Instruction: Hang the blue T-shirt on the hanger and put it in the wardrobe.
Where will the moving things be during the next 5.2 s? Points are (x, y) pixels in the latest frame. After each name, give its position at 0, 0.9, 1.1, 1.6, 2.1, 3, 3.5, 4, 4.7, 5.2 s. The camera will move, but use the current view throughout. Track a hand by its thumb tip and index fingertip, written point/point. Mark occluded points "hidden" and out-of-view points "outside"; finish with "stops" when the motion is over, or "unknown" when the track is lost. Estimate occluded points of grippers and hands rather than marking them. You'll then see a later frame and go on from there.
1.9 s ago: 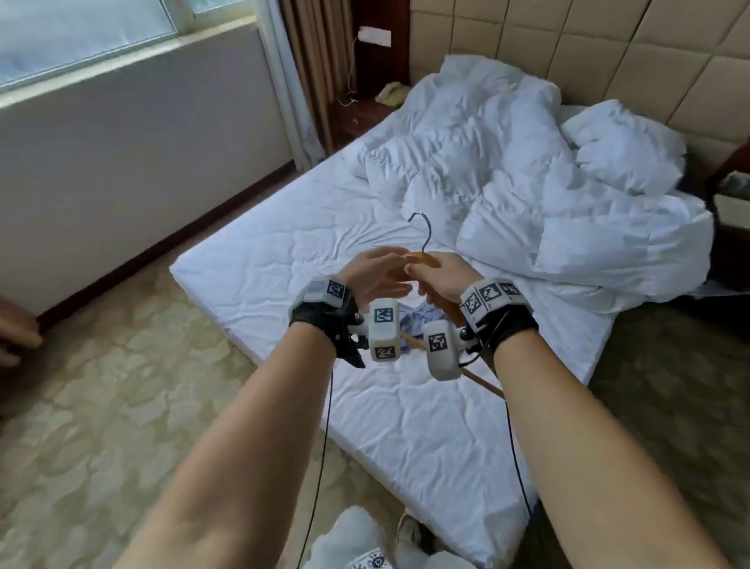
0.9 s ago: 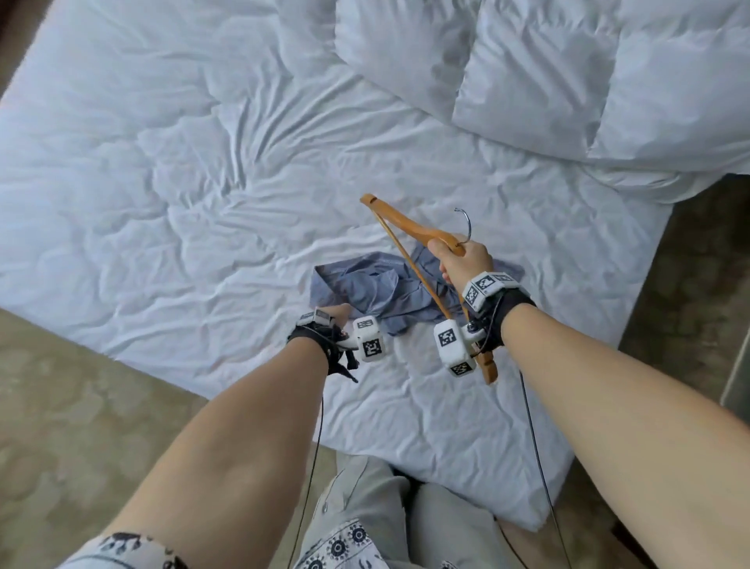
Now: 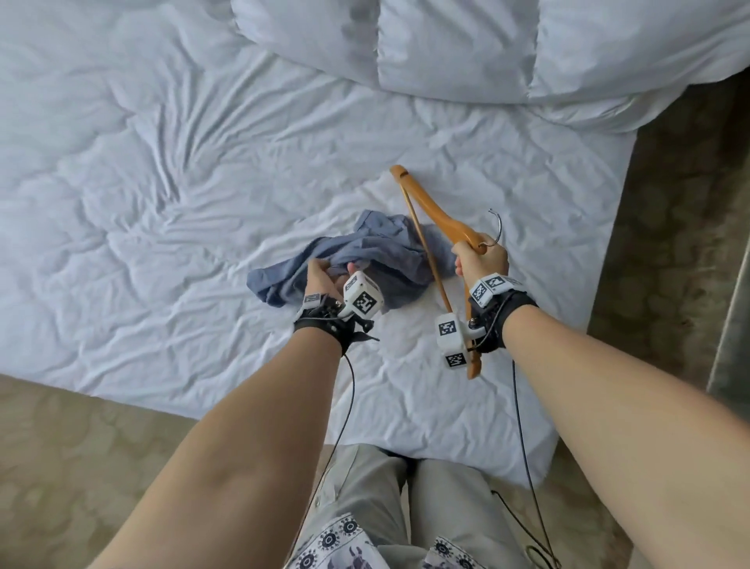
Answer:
wooden hanger: (457, 233) (451, 250) (451, 247) (447, 250) (440, 241) (606, 23) hidden hidden hidden hidden
blue T-shirt: (363, 258) (348, 254) (348, 251) (347, 255) (337, 249) (398, 320) (339, 262) (370, 265) (327, 248) (325, 194)
left hand: (334, 266)/(336, 270) (379, 259)/(373, 259) (381, 259)/(380, 269) (386, 276)/(391, 285) (395, 237)/(399, 245) outside/(499, 50) unknown
right hand: (456, 248)/(455, 247) (444, 264)/(445, 256) (444, 263)/(444, 256) (438, 267)/(437, 258) (431, 266)/(434, 220) (515, 176)/outside (383, 87)/outside unknown

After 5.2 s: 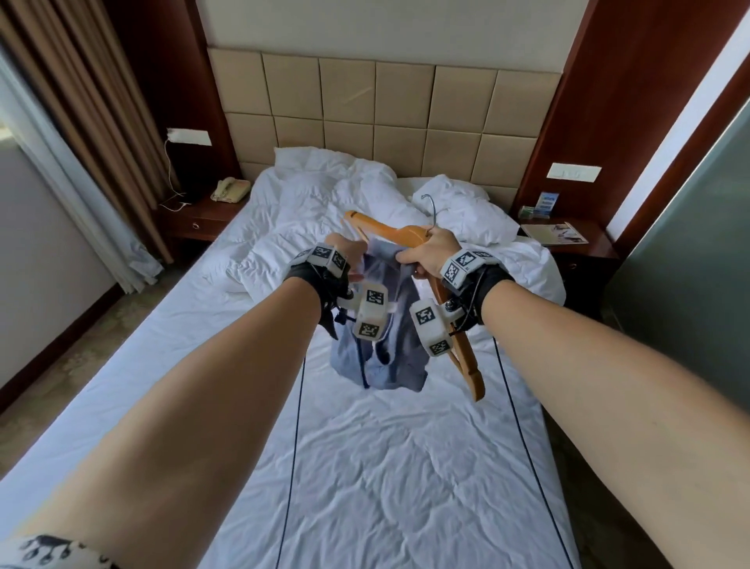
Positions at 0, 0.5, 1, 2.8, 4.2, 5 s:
wooden hanger: (410, 237) (420, 222) (439, 217) (591, 194) (619, 249) (595, 225)
blue T-shirt: (387, 334) (412, 372) (398, 359) (406, 364) (565, 426) (516, 427)
left hand: (365, 246)/(362, 251) (416, 257)/(408, 262) (405, 234)/(422, 229) (421, 201)/(403, 195) (678, 189)/(629, 192) (684, 189)/(572, 216)
right hand: (397, 260)/(407, 238) (412, 245)/(415, 224) (421, 247)/(430, 217) (616, 164)/(585, 211) (599, 248)/(601, 241) (599, 216)/(594, 221)

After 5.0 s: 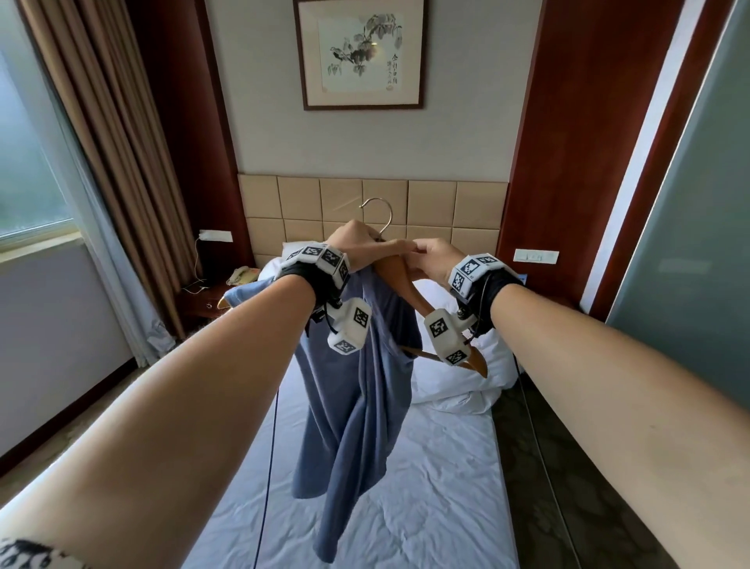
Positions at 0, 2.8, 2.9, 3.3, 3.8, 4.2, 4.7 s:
wooden hanger: (384, 263) (282, 239) (284, 242) (287, 248) (292, 242) (310, 243) (333, 222)
blue T-shirt: (355, 393) (304, 342) (291, 340) (295, 349) stops
left hand: (416, 241)/(378, 260) (296, 228)/(277, 243) (299, 232)/(282, 245) (309, 241)/(297, 252) (311, 240)/(300, 248) (314, 249)/(310, 246) (288, 211)/(285, 242)
right hand: (403, 261)/(399, 264) (395, 296)/(409, 290) unknown

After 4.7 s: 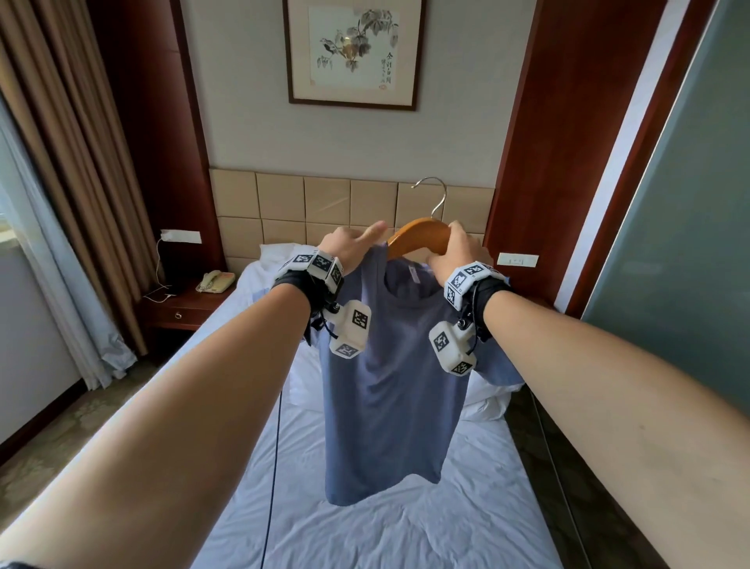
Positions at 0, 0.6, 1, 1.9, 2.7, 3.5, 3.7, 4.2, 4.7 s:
wooden hanger: (424, 235) (462, 233) (473, 226) (456, 230) (396, 243) (362, 239) (366, 239) (372, 234) (397, 248)
blue T-shirt: (393, 375) (408, 371) (388, 359) (395, 373) (382, 383) (369, 380) (365, 380) (374, 384) (382, 402)
left hand: (383, 223)/(368, 256) (343, 237)/(341, 256) (283, 238)/(285, 254) (353, 241)/(341, 262) (406, 222)/(386, 249) (368, 218)/(356, 243) (377, 217)/(365, 240) (382, 213)/(374, 232) (401, 225)/(377, 227)
right hand: (433, 252)/(446, 241) (479, 254)/(490, 244) (485, 248)/(498, 239) (474, 251)/(478, 238) (389, 263)/(393, 253) (421, 257)/(421, 278) (432, 261)/(428, 268) (427, 258)/(413, 259) (399, 267)/(392, 252)

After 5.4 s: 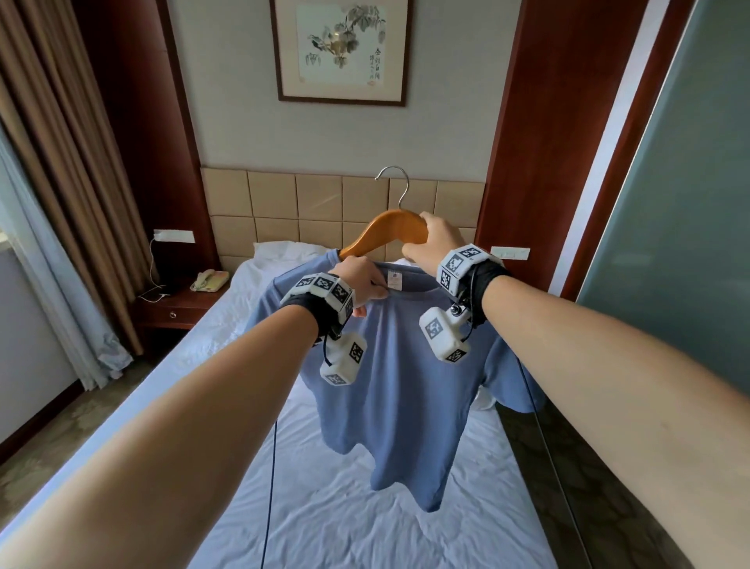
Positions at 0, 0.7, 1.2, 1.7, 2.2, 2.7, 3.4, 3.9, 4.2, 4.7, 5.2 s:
wooden hanger: (396, 226) (450, 233) (482, 235) (557, 240) outside hidden hidden hidden hidden hidden hidden
blue T-shirt: (398, 375) (432, 382) (460, 388) (516, 416) outside hidden hidden hidden hidden hidden hidden
left hand: (384, 293)/(383, 301) (360, 253)/(353, 263) (373, 262)/(375, 277) (487, 245)/(478, 271) outside unknown
right hand: (409, 250)/(413, 239) (459, 259)/(463, 252) (488, 262)/(495, 252) (557, 268)/(572, 260) outside unknown

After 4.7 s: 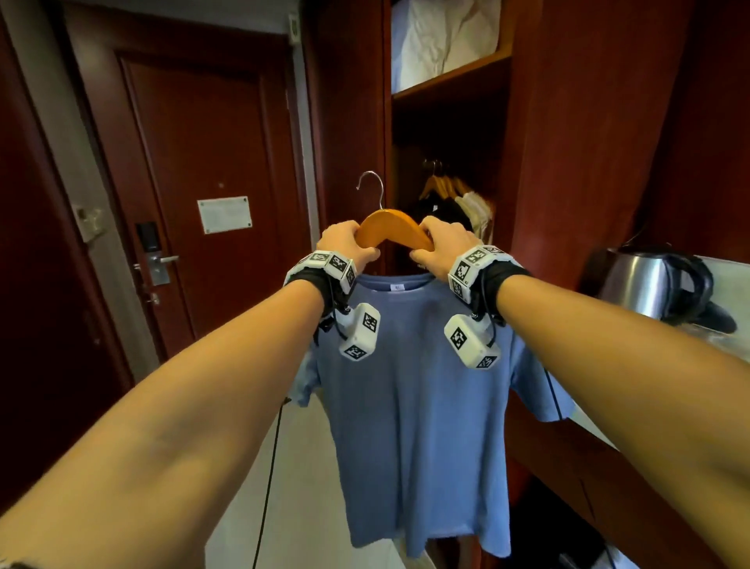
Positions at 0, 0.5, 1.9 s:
wooden hanger: (387, 226) (417, 196) (431, 175)
blue T-shirt: (422, 408) (419, 316) (427, 248)
left hand: (380, 250)/(365, 244) (396, 216)/(399, 217) (420, 168)/(418, 171)
right hand: (410, 251)/(420, 236) (431, 209)/(435, 190) (435, 185)/(439, 171)

